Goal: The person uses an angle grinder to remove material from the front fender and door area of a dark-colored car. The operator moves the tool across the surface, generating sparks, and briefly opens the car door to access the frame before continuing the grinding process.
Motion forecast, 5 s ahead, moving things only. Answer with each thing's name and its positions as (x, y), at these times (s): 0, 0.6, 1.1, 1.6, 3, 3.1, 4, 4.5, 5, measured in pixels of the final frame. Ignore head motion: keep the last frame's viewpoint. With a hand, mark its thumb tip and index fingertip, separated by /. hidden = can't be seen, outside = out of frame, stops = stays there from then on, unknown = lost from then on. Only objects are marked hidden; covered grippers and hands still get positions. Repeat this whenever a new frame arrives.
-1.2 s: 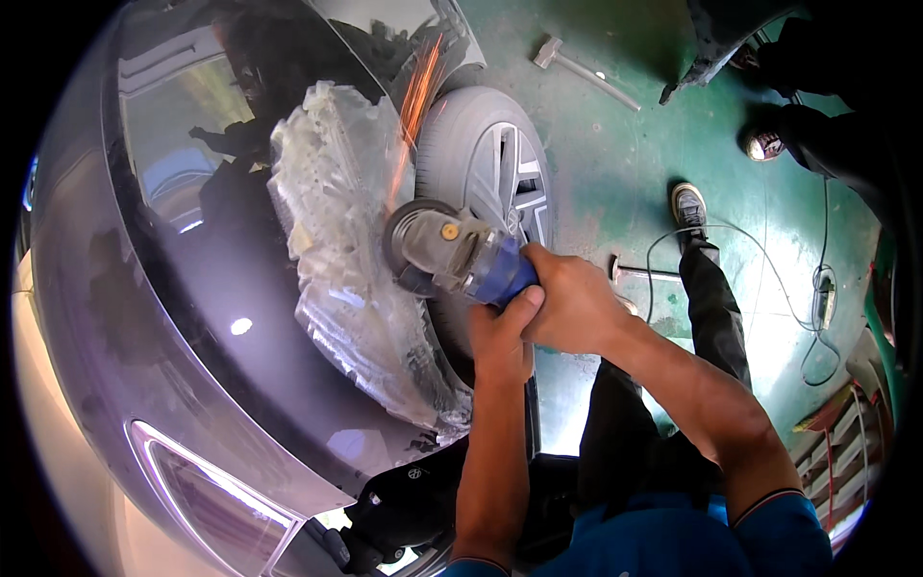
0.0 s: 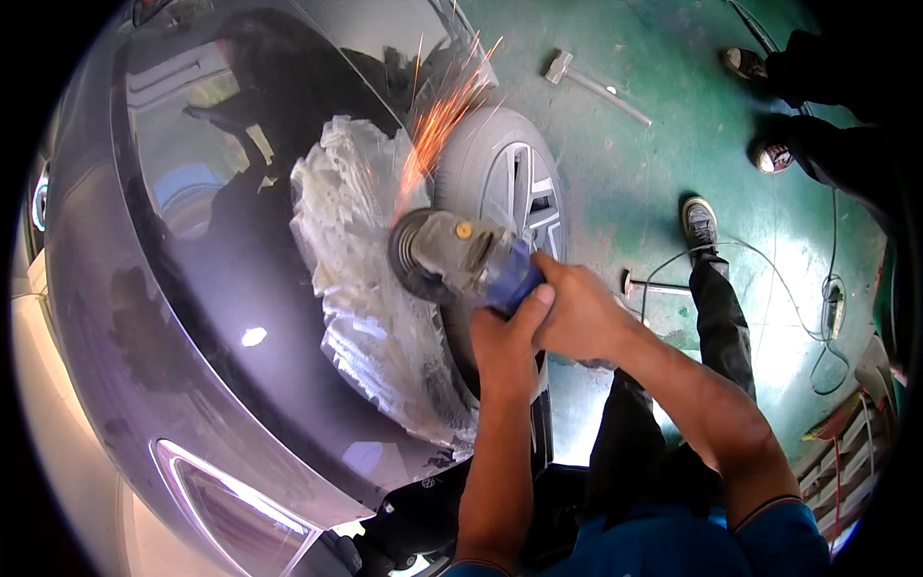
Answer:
blue and grey angle grinder: (479, 264) (483, 254) (483, 246) (476, 265) (454, 216) (453, 209) (460, 224) (432, 175) (457, 271)
left hand: (546, 290)/(530, 271) (542, 282)/(522, 255) (541, 274)/(521, 246) (532, 285)/(513, 273) (513, 243)/(499, 227) (510, 230)/(495, 219) (521, 219)/(506, 220) (506, 213)/(495, 204) (521, 262)/(496, 237)
right hand: (536, 317)/(539, 282) (534, 305)/(539, 268) (534, 297)/(539, 260) (516, 327)/(521, 284) (493, 293)/(505, 254) (489, 283)/(503, 245) (509, 284)/(519, 245) (496, 257)/(505, 219) (521, 308)/(523, 268)

